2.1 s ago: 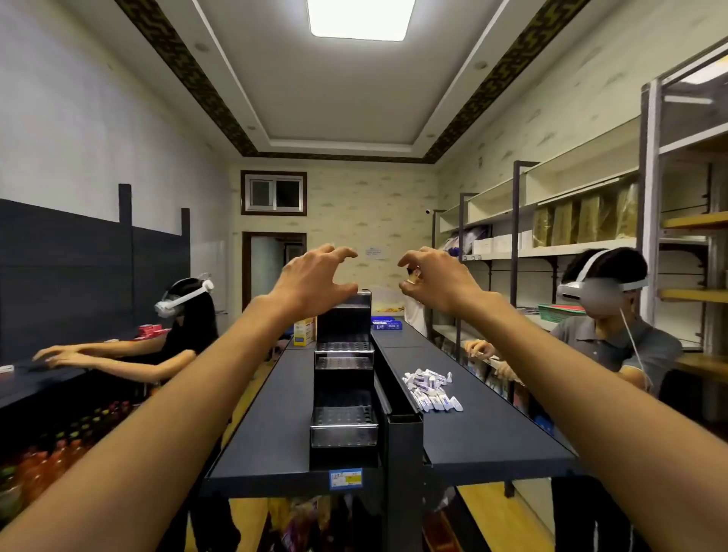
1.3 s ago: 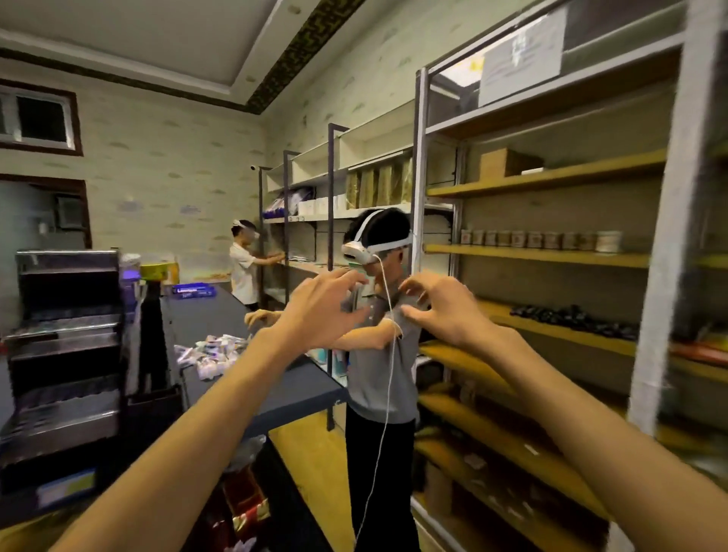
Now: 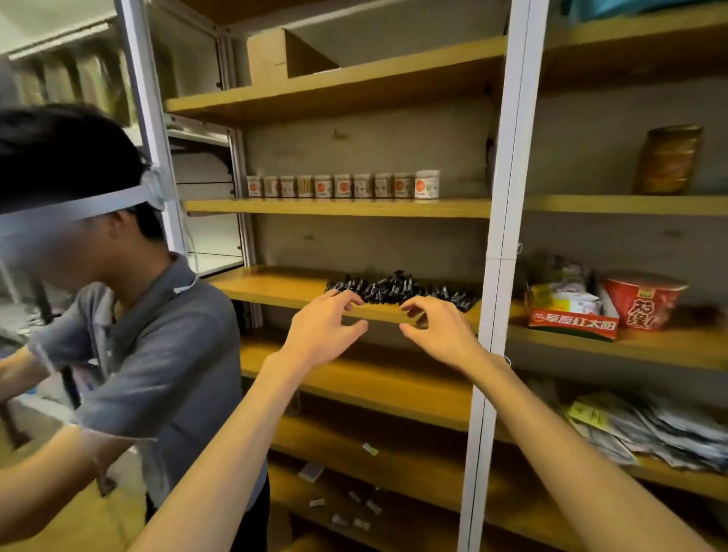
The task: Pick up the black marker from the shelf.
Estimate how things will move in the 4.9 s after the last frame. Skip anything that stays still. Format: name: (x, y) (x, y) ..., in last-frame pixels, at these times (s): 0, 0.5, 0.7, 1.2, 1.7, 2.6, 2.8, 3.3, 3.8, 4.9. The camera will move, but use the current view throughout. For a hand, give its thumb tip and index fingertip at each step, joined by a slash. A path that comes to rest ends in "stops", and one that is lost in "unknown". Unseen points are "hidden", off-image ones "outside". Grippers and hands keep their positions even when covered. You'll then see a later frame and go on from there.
bunch of black markers: hidden hidden hidden (329, 285) (325, 283) (321, 272) (327, 275) (328, 280) (327, 271) (325, 274)
left hand: (368, 317)/(365, 301) (381, 286)/(376, 276) (369, 283)/(365, 275) (330, 286)/(325, 286) (335, 284)/(319, 291) (332, 280)/(320, 285) (335, 282)/(322, 287) (333, 282)/(320, 286) (344, 274)/(326, 290) (332, 277)/(317, 289)
right hand: (396, 325)/(397, 308) (408, 284)/(407, 275) (401, 282)/(400, 274) (398, 283)/(397, 276) (399, 280)/(397, 273) (401, 273)/(398, 265) (402, 272)/(398, 265) (403, 274)/(399, 267) stops

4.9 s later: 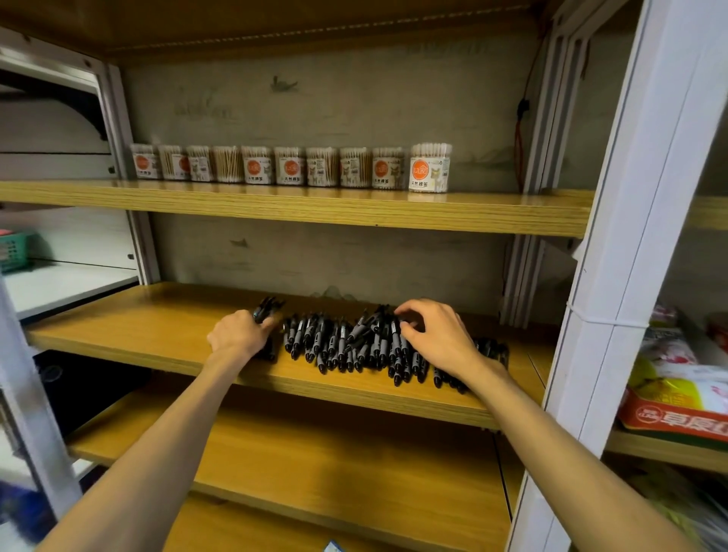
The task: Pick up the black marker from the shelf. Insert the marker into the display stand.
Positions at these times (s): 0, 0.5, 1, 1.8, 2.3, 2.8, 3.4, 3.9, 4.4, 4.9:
bunch of black markers: (263, 312) (240, 289) (244, 296) (247, 292) (262, 293) (253, 326) outside hidden hidden hidden
left hand: (274, 317)/(249, 337) (269, 295)/(256, 308) (267, 298)/(262, 306) (270, 298)/(269, 305) (283, 311)/(264, 321) (272, 352)/(254, 359) unknown
right hand: (400, 321)/(392, 310) (391, 323)/(384, 311) (382, 322)/(375, 310) (380, 320)/(373, 309) (359, 323)/(355, 311) (332, 350)/(329, 332) outside unknown

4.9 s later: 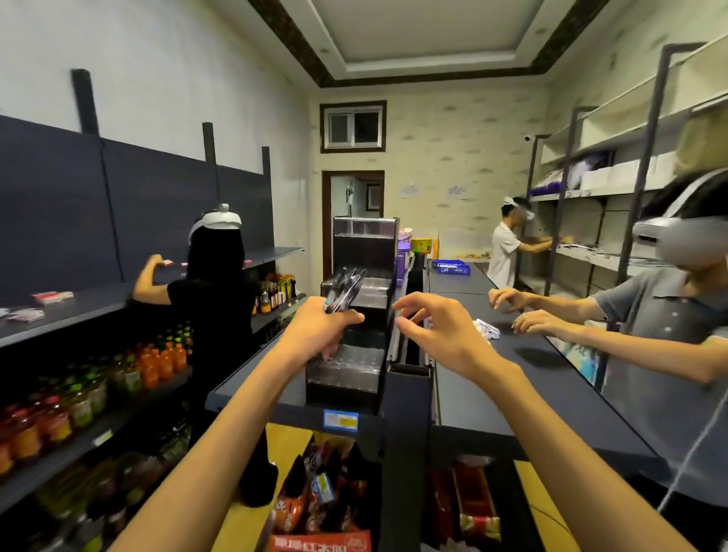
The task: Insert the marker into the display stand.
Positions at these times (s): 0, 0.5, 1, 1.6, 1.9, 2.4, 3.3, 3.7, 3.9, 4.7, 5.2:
bunch of black markers: (340, 297) (335, 261) (351, 244) (343, 241) (337, 241) (319, 234) (312, 238) (314, 237) (313, 238) (319, 232) (332, 226)
black marker: hidden hidden hidden hidden (343, 235) (371, 182) (362, 197) (358, 196) (363, 197) (348, 197) (348, 197)
left hand: (362, 316)/(346, 323) (360, 268)/(353, 285) (370, 253)/(358, 264) (357, 252)/(346, 260) (353, 255)/(337, 257) (334, 246)/(320, 249) (323, 250)/(316, 253) (325, 248)/(317, 252) (322, 251)/(315, 255) (331, 245)/(321, 248) (344, 246)/(343, 244)
right hand: (396, 319)/(392, 308) (363, 270)/(361, 263) (363, 233)/(370, 236) (347, 230)/(352, 228) (351, 219)/(355, 220) (376, 159)/(378, 161) (356, 199)/(361, 204) (354, 198)/(360, 207) (360, 199)/(366, 208) (355, 207)/(351, 207) (329, 228)/(334, 237)

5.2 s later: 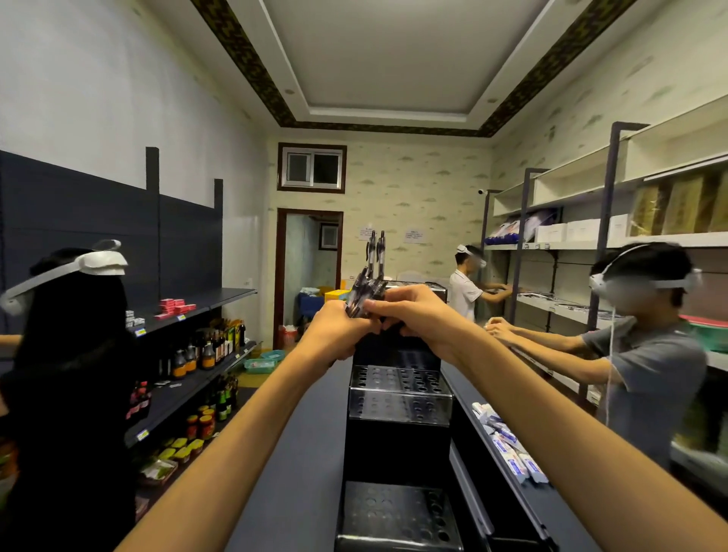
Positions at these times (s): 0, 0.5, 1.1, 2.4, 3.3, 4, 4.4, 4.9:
bunch of black markers: (359, 296) (352, 294) (326, 295) (337, 297) (347, 297) (340, 297) (340, 299) (350, 294)
black marker: hidden (364, 288) (413, 233) (394, 255) stops
left hand: (377, 325)/(375, 322) (380, 296)/(372, 319) (341, 316)/(334, 328) (347, 317)/(338, 327) (358, 318)/(347, 328) (350, 317)/(336, 327) (349, 317)/(338, 329) (365, 314)/(351, 322)
right hand: (363, 302)/(367, 314) (368, 283)/(363, 295) (416, 213)/(418, 214) (377, 273)/(379, 278) (423, 236)/(419, 246) (418, 230)/(419, 226) (397, 257)/(405, 269) (412, 254)/(408, 236)

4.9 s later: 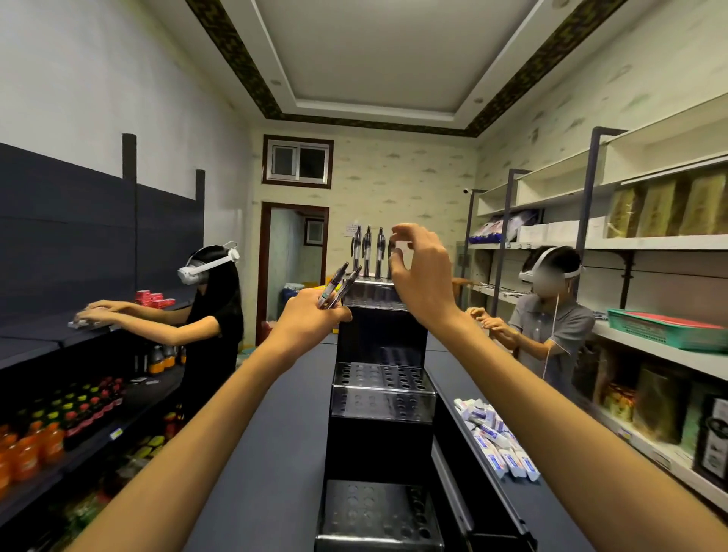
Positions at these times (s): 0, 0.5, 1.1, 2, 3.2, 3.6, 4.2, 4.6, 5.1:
bunch of black markers: (334, 290) (352, 292) (334, 301) (326, 291) hidden hidden hidden hidden hidden
black marker: hidden (366, 284) (416, 251) (408, 245) (402, 253) stops
black marker: hidden hidden hidden hidden (377, 282) (413, 252) (426, 240) (414, 254) (413, 256)
left hand: (349, 310)/(335, 319) (372, 308)/(367, 312) (340, 324)/(326, 332) (339, 317)/(326, 321) (384, 303)/(373, 305) (376, 316)/(370, 316) (354, 323)/(348, 322) (353, 326)/(349, 325) (358, 327)/(357, 327)
right hand: (398, 250)/(394, 232) (360, 288)/(365, 292) (425, 235)/(424, 236) (409, 234)/(412, 231) (373, 274)/(376, 277) (424, 234)/(422, 233) (430, 225)/(432, 218) (411, 253)/(414, 260) (419, 265)/(423, 274)

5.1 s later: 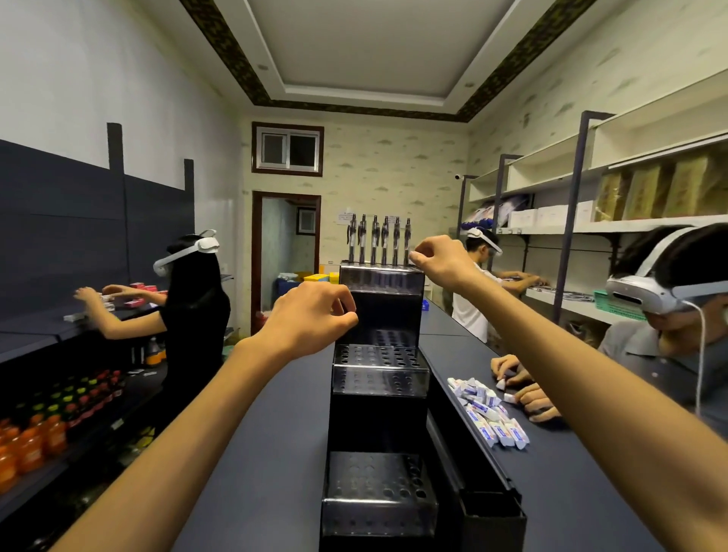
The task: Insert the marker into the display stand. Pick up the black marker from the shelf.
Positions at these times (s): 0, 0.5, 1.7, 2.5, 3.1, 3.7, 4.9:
left hand: (356, 310)/(355, 310) (445, 339)/(451, 318) outside outside outside outside outside
right hand: (412, 250)/(416, 259) (487, 316)/(488, 310) unknown

